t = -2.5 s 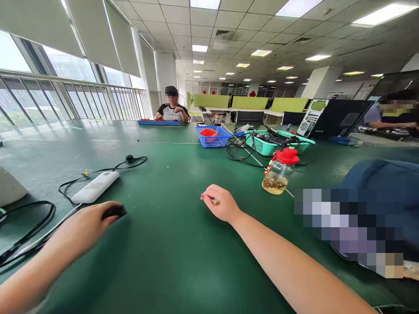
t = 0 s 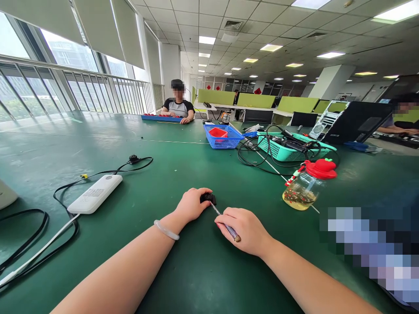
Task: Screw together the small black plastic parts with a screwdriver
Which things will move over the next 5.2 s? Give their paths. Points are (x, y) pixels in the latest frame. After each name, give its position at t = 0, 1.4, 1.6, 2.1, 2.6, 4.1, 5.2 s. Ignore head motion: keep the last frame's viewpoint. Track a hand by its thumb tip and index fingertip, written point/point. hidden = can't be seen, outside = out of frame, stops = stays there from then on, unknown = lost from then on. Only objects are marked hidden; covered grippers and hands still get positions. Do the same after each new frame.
screwdriver: (227, 224) (229, 219) (228, 219) (227, 219) (228, 221) (234, 205) (232, 214)
right hand: (220, 223)/(218, 226) (224, 215)/(218, 217) (222, 215)/(218, 217) (224, 217)/(218, 217) (223, 218)/(219, 220) (231, 206)/(226, 204) (225, 214)/(223, 217)

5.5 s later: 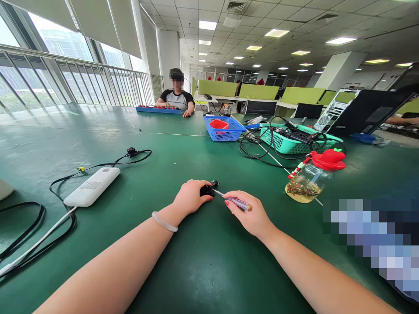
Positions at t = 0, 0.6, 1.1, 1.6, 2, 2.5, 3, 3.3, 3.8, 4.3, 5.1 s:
screwdriver: (233, 200) (233, 198) (234, 201) (236, 198) (232, 203) (230, 204) (236, 197) (237, 191) (233, 196) (230, 191) (231, 199)
left hand: (211, 197)/(211, 185) (212, 199)/(214, 184) (208, 199)/(213, 183) (209, 199)/(213, 185) (212, 199)/(215, 185) (213, 200)/(216, 185) (212, 190)/(217, 177) (202, 186)/(207, 180) (210, 186)/(211, 183) (209, 191)/(210, 187) (212, 195)/(213, 184)
right hand: (227, 201)/(224, 199) (230, 200)/(227, 198) (229, 200)/(226, 202) (233, 199)/(229, 197) (228, 204)/(225, 203) (227, 205)/(224, 206) (234, 199)/(228, 199) (237, 196)/(228, 197) (233, 197)/(225, 195) (230, 193)/(221, 190) (227, 199)/(222, 194)

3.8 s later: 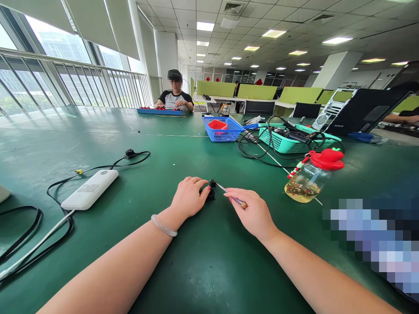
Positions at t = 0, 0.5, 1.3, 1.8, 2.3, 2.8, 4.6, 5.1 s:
screwdriver: (232, 196) (229, 191) (230, 200) (241, 192) (241, 196) (241, 196) (249, 188) (249, 188)
black plastic housing: (209, 194) (205, 190) (205, 195) (206, 191) (204, 191) (124, 233) hidden hidden
left hand: (209, 187)/(210, 184) (209, 192)/(209, 187) (211, 196)/(212, 185) (210, 192)/(211, 190) (208, 192)/(207, 192) (127, 235)/(136, 231) unknown
right hand: (232, 197)/(224, 196) (229, 194)/(220, 191) (226, 200)/(221, 195) (246, 178)/(242, 182) (243, 179)/(239, 183) (242, 179)/(239, 183) (254, 173)/(250, 176) (253, 173)/(251, 176)

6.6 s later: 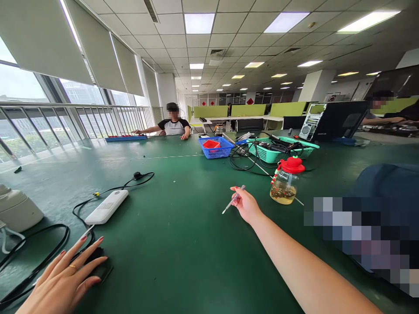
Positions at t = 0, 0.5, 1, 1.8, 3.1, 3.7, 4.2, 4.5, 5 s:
screwdriver: (234, 199) (233, 200) (233, 200) (232, 201) (215, 229) stops
black plastic housing: (96, 257) (95, 252) (94, 249) (94, 257) (203, 207) stops
right hand: (234, 186)/(233, 189) (234, 187)/(232, 190) (233, 188)/(231, 190) (232, 188)/(230, 191) (202, 232)/(215, 234) (203, 236)/(212, 234) (205, 227)/(213, 233) stops

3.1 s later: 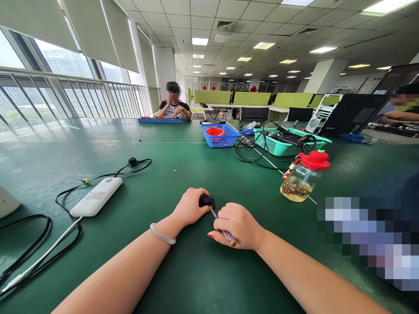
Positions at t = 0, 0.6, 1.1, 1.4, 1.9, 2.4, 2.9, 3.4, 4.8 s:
right hand: (209, 233)/(222, 234) (208, 235)/(218, 233) (211, 225)/(220, 232) stops

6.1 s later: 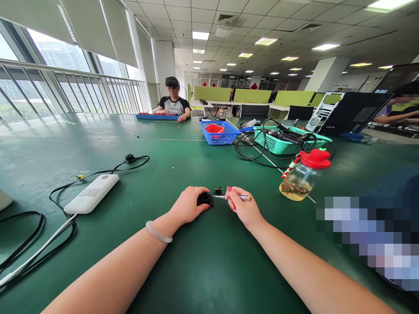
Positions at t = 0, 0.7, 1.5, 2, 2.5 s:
screwdriver: (232, 197) (232, 202) (228, 205) (226, 204) (234, 191)
left hand: (208, 205)/(210, 193) (209, 208)/(210, 194) (208, 204)/(212, 193) (207, 197)/(214, 190) (193, 191)/(195, 193)
right hand: (227, 186)/(228, 201) (223, 193)/(227, 210) (221, 200)/(221, 213) (219, 200)/(219, 211) (228, 185)/(228, 194)

